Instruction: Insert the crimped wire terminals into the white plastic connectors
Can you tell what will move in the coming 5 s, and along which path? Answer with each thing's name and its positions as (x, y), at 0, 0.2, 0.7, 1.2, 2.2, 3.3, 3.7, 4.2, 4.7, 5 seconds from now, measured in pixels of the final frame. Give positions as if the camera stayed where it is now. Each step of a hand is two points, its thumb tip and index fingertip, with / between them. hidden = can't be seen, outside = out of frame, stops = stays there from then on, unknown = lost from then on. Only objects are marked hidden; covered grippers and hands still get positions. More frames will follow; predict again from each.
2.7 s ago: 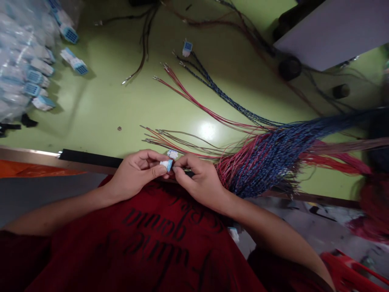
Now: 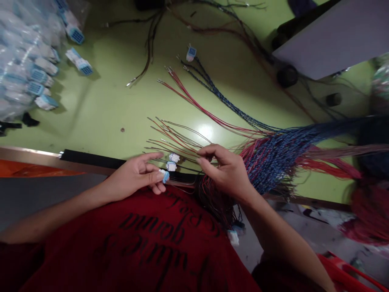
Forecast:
white and blue plastic connector: (164, 175) (167, 175) (165, 160) (166, 163) (172, 167) (182, 164) (173, 172) (168, 171) (166, 166) (166, 166)
thin brown wire: (191, 157) (178, 172) (179, 162) (177, 168) (179, 170) hidden hidden hidden hidden hidden
left hand: (167, 174)/(164, 154) (169, 175)/(168, 155) (166, 161)/(168, 155) (170, 166)/(169, 159) (177, 169)/(177, 165) (187, 166)/(183, 162) (177, 172)/(178, 160) (171, 171)/(173, 157) (169, 165)/(170, 152) (168, 165)/(169, 153)
right hand: (197, 159)/(194, 156) (179, 171)/(176, 172) (181, 162)/(179, 166) (180, 167)/(179, 176) (178, 173)/(177, 176) (202, 163)/(196, 161) (196, 164)/(194, 163) (196, 160)/(195, 163) (196, 152)/(193, 156) (197, 154)/(194, 158)

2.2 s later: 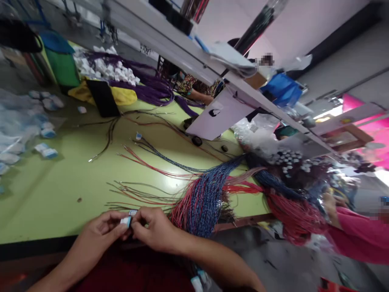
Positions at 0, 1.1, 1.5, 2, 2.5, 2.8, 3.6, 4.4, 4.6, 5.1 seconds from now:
white and blue plastic connector: (126, 221) (134, 215) (126, 225) (123, 227) (121, 223) (121, 222) (125, 208) (123, 205) stops
thin red-brown wire: hidden hidden hidden (141, 205) (140, 204) (141, 207) (135, 205) (131, 206) stops
left hand: (130, 221)/(131, 218) (137, 215)/(137, 213) (128, 223)/(131, 213) (125, 226)/(129, 211) (123, 220)/(125, 207) (122, 220)/(124, 208) (127, 205)/(126, 202) stops
right hand: (133, 227)/(133, 230) (154, 209)/(149, 209) (150, 212)/(149, 212) (151, 208)/(150, 211) (150, 200)/(148, 205) (151, 202)/(150, 206) (137, 205)/(135, 208) (135, 203)/(133, 213) stops

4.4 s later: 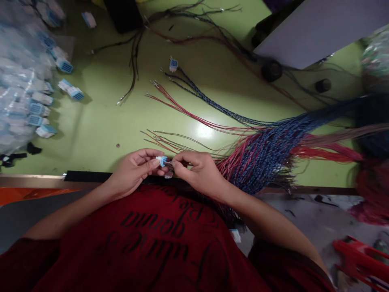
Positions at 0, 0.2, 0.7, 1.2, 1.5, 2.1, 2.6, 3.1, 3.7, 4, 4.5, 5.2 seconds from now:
white and blue plastic connector: (162, 161) (162, 160) (161, 159) (165, 163) (165, 157) (170, 156) (169, 153) (169, 154) (173, 154) (179, 150) (171, 142) (173, 143)
thin red-brown wire: (170, 162) (170, 162) (168, 160) (171, 163) (184, 161) hidden hidden hidden hidden hidden hidden hidden
thin brown wire: hidden hidden hidden (184, 138) (179, 143) (182, 151) (180, 152) (179, 153) (180, 153) (187, 148) (197, 145) hidden
thin red wire: hidden hidden hidden hidden hidden hidden hidden hidden (198, 114) (198, 114) (202, 109) (189, 134)
left hand: (162, 160)/(162, 156) (164, 160)/(162, 156) (164, 160)/(163, 155) (169, 163)/(168, 159) (166, 158)/(167, 154) (172, 155)/(171, 152) (170, 152)/(169, 148) (170, 155)/(171, 149) (175, 155)/(175, 150) (181, 149)/(182, 145) (175, 141)/(174, 138) (175, 142)/(173, 139)
right hand: (175, 161)/(173, 170) (175, 161)/(172, 170) (173, 161)/(171, 170) (172, 162)/(173, 169) (184, 144)/(184, 149) (184, 152)/(182, 156) (184, 153)/(182, 162) (182, 155)/(181, 163) (180, 154)/(180, 160) (188, 147)/(187, 155) (214, 120)/(209, 121) (190, 139)/(187, 142)

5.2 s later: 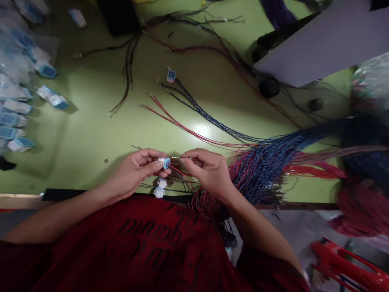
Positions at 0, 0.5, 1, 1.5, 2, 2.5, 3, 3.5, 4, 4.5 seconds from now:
white and blue plastic connector: (164, 163) (166, 164) (166, 167) (167, 167) (167, 163) (166, 164) (166, 163) (168, 166) (168, 167) (168, 172)
thin red wire: (181, 158) (177, 166) (173, 167) (175, 167) (197, 172) (196, 176) (194, 176) (197, 180) hidden hidden
blue and black twisted wire: (205, 116) (205, 116) (205, 116) (205, 116) (218, 123) (222, 125) (275, 107) (309, 114) (190, 168) (186, 174)
left hand: (167, 163)/(166, 157) (168, 165)/(167, 159) (169, 167)/(168, 162) (171, 166)/(171, 162) (170, 164)/(169, 159) (169, 164)/(168, 159) (170, 164)/(168, 158) (171, 166)/(171, 161) (171, 163)/(170, 161) (173, 170)/(173, 167)
right hand: (182, 159)/(180, 162) (180, 165)/(177, 172) (173, 166)/(172, 173) (174, 163)/(175, 170) (221, 125)/(216, 124) (230, 125)/(224, 124) (287, 114)/(287, 111) (296, 127)/(295, 124) (192, 167)/(189, 168) (186, 173)/(183, 175)

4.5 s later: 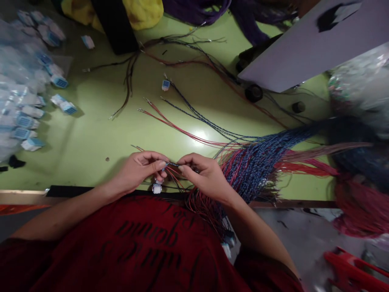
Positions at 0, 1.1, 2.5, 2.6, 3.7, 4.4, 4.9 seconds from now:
white and blue plastic connector: (164, 165) (159, 159) (164, 161) (163, 161) (162, 162) (162, 161) (165, 164)
blue and black twisted wire: (179, 165) (180, 156) (176, 158) (175, 158) (169, 160) stops
right hand: (180, 166)/(178, 168) (182, 158)/(181, 162) (178, 161)/(177, 165) (177, 163)/(176, 166) (170, 162)/(168, 165) (170, 161)/(168, 165) (175, 161)/(174, 171)

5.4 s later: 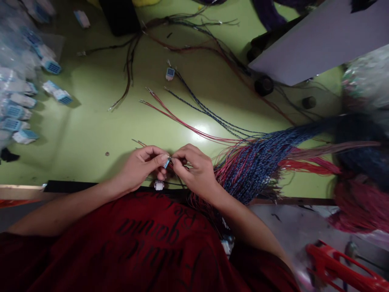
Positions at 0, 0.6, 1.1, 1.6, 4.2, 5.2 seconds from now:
right hand: (176, 158)/(173, 164) (177, 162)/(178, 171) (174, 161)/(175, 171) (176, 162)/(176, 169) (222, 203)/(236, 225) (205, 216)/(225, 232)

